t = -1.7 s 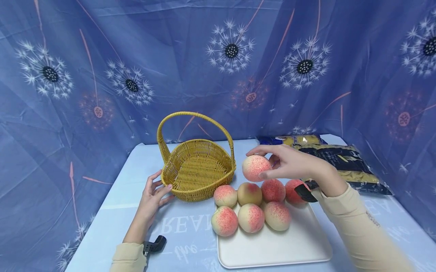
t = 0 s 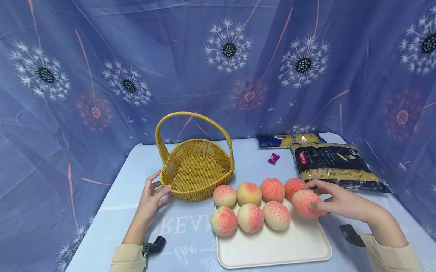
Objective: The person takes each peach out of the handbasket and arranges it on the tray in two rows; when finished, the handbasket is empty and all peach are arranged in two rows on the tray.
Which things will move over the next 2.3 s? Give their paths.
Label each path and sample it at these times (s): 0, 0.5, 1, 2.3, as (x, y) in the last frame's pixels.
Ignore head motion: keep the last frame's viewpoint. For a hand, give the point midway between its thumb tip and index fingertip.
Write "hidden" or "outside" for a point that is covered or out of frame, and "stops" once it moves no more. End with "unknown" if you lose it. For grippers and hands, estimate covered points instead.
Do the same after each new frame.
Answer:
pink and yellow peach: (307, 204) (306, 215) stops
right hand: (309, 199) (307, 209) (305, 211) (307, 216)

